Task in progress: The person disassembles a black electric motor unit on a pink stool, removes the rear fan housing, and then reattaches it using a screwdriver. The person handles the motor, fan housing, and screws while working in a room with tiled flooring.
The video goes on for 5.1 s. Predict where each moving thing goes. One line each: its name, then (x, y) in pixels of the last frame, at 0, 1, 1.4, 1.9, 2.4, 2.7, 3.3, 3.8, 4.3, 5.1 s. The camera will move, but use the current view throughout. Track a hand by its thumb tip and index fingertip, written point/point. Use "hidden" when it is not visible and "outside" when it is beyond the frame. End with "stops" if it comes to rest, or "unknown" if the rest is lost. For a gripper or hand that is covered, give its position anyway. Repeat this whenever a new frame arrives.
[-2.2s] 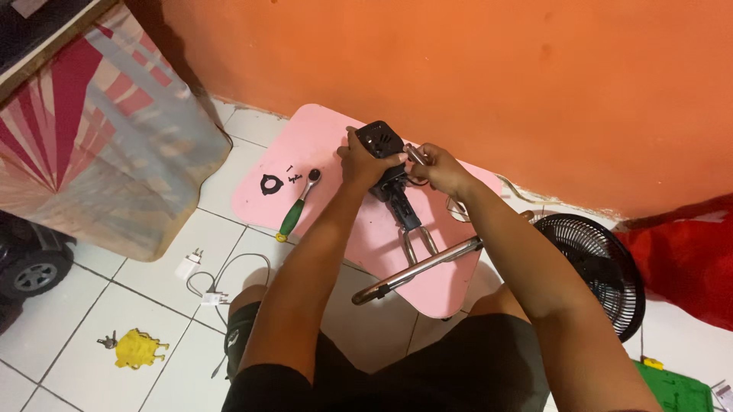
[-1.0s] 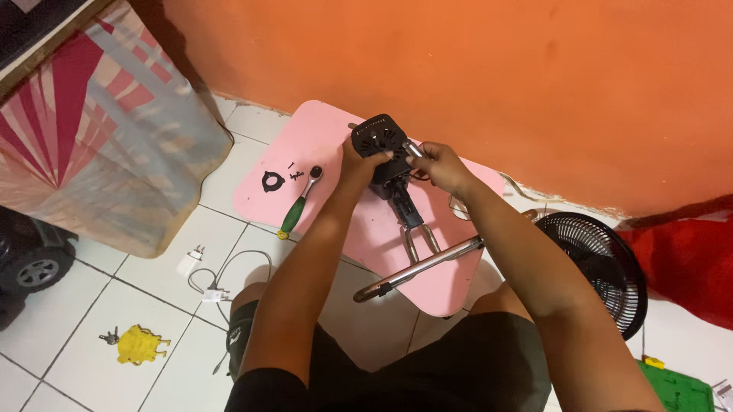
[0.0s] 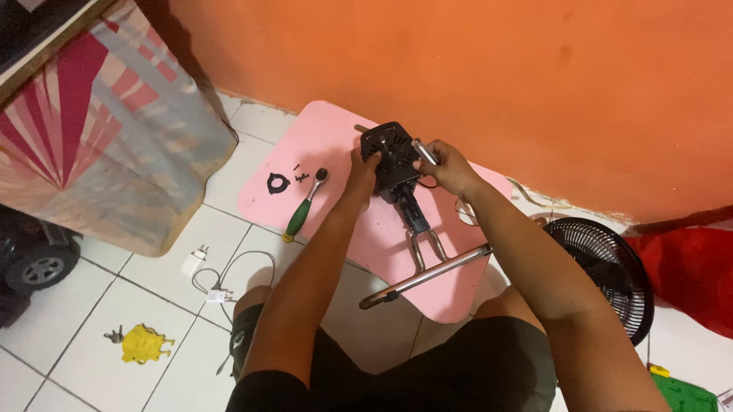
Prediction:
black fan motor on metal stand: (402, 193) (401, 193) (409, 178) (389, 92) (397, 110) (394, 114) (403, 116) (399, 125) stops
black vented motor cover: (389, 153) (390, 150) (398, 126) (428, 109) (440, 134) (431, 142) (439, 139) (438, 143) (442, 145) (447, 148)
screwdriver with clear and red handle: (425, 153) (427, 158) (441, 145) (461, 132) (467, 139) (470, 146) (469, 191) (456, 176) (458, 179) (463, 185)
left hand: (377, 154)/(369, 148) (372, 159)/(401, 184) (382, 137)/(410, 152) (415, 136)/(371, 100) (418, 164)/(369, 127) (369, 143)/(370, 122) (391, 133)/(361, 110) (401, 181)/(386, 106) (412, 187)/(382, 109) (412, 186)/(382, 109)
right hand: (415, 165)/(424, 162) (415, 163)/(415, 166) (425, 150)/(426, 154) (448, 146)/(442, 125) (454, 155)/(452, 144) (464, 157)/(456, 151) (460, 187)/(462, 174) (427, 180)/(438, 167) (421, 180)/(436, 169) (440, 179)/(448, 172)

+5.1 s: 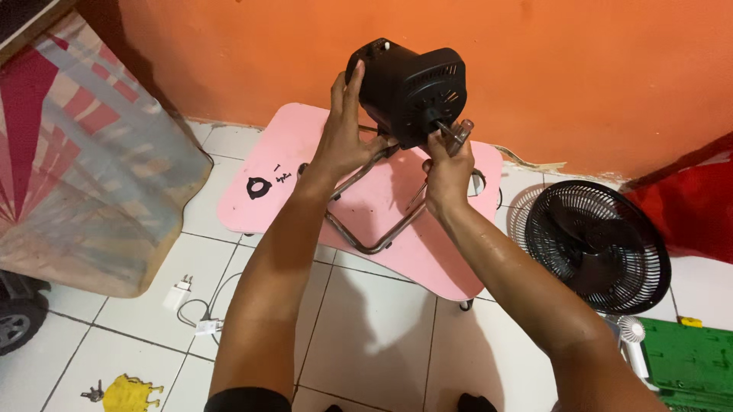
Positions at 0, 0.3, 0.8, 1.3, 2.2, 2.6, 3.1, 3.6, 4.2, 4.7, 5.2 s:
black fan motor on metal stand: (384, 88) (383, 89) (387, 87) (386, 88) (397, 82) (388, 79) (395, 85) stops
black vented motor cover: (434, 97) (434, 99) (436, 106) (437, 105) (451, 124) (462, 129) (543, 158) (533, 76) outside (449, 79) (434, 120)
screwdriver with clear and red handle: (458, 137) (455, 140) (455, 138) (455, 135) (462, 153) (460, 161) (466, 175) (474, 171) (511, 165) (523, 181) (563, 132)
left hand: (403, 146)/(357, 62) (405, 148)/(359, 64) (407, 143)/(363, 65) (402, 143)/(362, 64) (402, 155)/(380, 83) (406, 156)/(400, 111) (430, 165)/(434, 140) (444, 169)/(450, 148) (437, 168)/(450, 155) (439, 158)/(441, 147) (435, 164)/(433, 155)
right hand: (433, 135)/(439, 127) (432, 132)/(433, 135) (433, 133)/(436, 131) (433, 129)/(434, 132) (441, 158)/(447, 150) (462, 137)/(446, 130) (496, 111)/(455, 118) (502, 107)/(466, 125) (521, 107)/(491, 131) (522, 156)/(502, 152) (617, 102)/(583, 107)

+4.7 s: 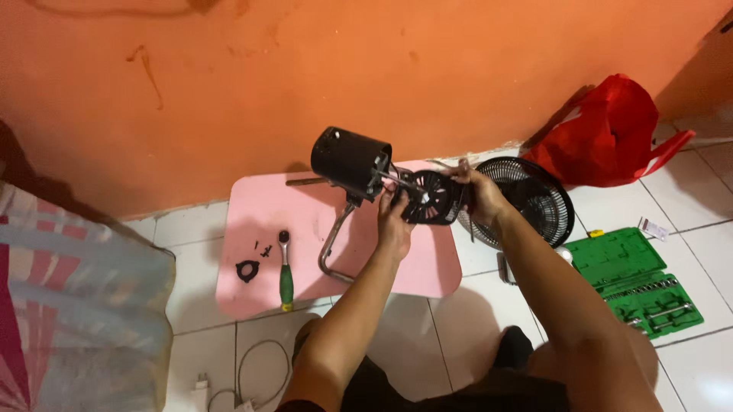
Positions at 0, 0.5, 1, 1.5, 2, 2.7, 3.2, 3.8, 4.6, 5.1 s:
black vented motor cover: (432, 197) (424, 211) (479, 193) (499, 173) (631, 125) stops
screwdriver with clear and red handle: (467, 192) (482, 156) (453, 148) (450, 157) (473, 136) (540, 97) (645, 117) outside outside outside
left hand: (403, 195)/(399, 184) (399, 197)/(393, 189) (416, 186)/(393, 180) (429, 170)/(432, 168) (451, 123)/(458, 127) (522, 125)/(520, 110) (630, 129)/(637, 101) outside outside outside
right hand: (460, 176)/(445, 175) (508, 132)/(488, 136) (468, 133)/(466, 128) (473, 139)/(464, 143) (502, 131)/(490, 139) (565, 71)/(552, 83) (686, 93)/(675, 104) outside outside outside

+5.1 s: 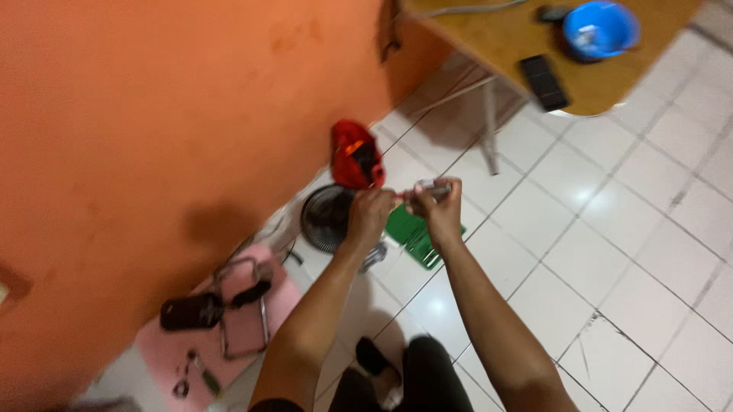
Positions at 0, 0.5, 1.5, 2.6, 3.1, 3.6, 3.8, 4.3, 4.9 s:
black vented motor cover: (250, 294) (250, 294) (310, 280) (312, 307) stops
screwdriver with clear and red handle: (415, 192) (376, 193) (311, 244) (305, 272) (305, 276) (304, 284) (307, 284) (305, 277) (303, 274)
left hand: (396, 200)/(393, 203) (368, 206)/(366, 189) (311, 268)/(286, 277) (291, 312)/(296, 294) (291, 311)/(295, 293) (288, 309)/(293, 296) (283, 309)/(285, 298) (284, 310)/(283, 301) (285, 308)/(287, 298)
right hand: (418, 188)/(436, 183) (373, 188)/(391, 173) (308, 240)/(308, 224) (302, 269)/(302, 257) (302, 272)/(305, 260) (300, 282)/(303, 269) (309, 282)/(308, 273) (312, 277)/(304, 269) (308, 269)/(297, 259)

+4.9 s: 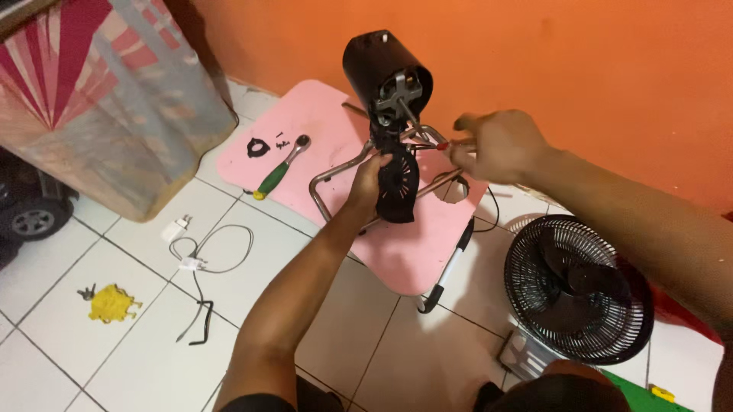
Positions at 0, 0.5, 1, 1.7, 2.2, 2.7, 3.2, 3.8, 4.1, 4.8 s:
screwdriver with clear and red handle: (449, 145) (447, 145) (455, 155) (447, 157) (448, 156) (451, 147) (447, 141) (444, 122) stops
right hand: (462, 146)/(470, 125) (460, 151)/(460, 144) (459, 156)/(455, 166) (465, 170)/(460, 159) (464, 174)/(460, 157) (461, 149)/(468, 159) (449, 136)/(473, 121) (457, 99)/(472, 101) (461, 107)/(478, 98) (459, 113)/(478, 89)

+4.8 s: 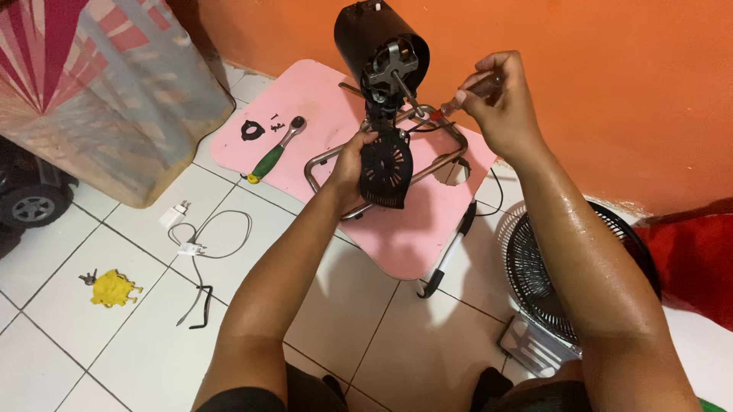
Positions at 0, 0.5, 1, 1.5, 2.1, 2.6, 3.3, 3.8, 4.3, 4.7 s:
screwdriver with clear and red handle: (449, 108) (421, 113) (416, 112) (421, 114) (421, 116) (424, 120) (428, 114) (425, 113) (440, 121) (441, 125)
right hand: (461, 94)/(481, 68) (434, 126)/(426, 112) (406, 142)/(405, 130) (405, 133)/(415, 135) (410, 142)/(409, 130) (414, 133)/(416, 124) (424, 116)/(432, 113) (414, 114)/(421, 116) (421, 127)/(427, 127) (422, 130)/(422, 128)

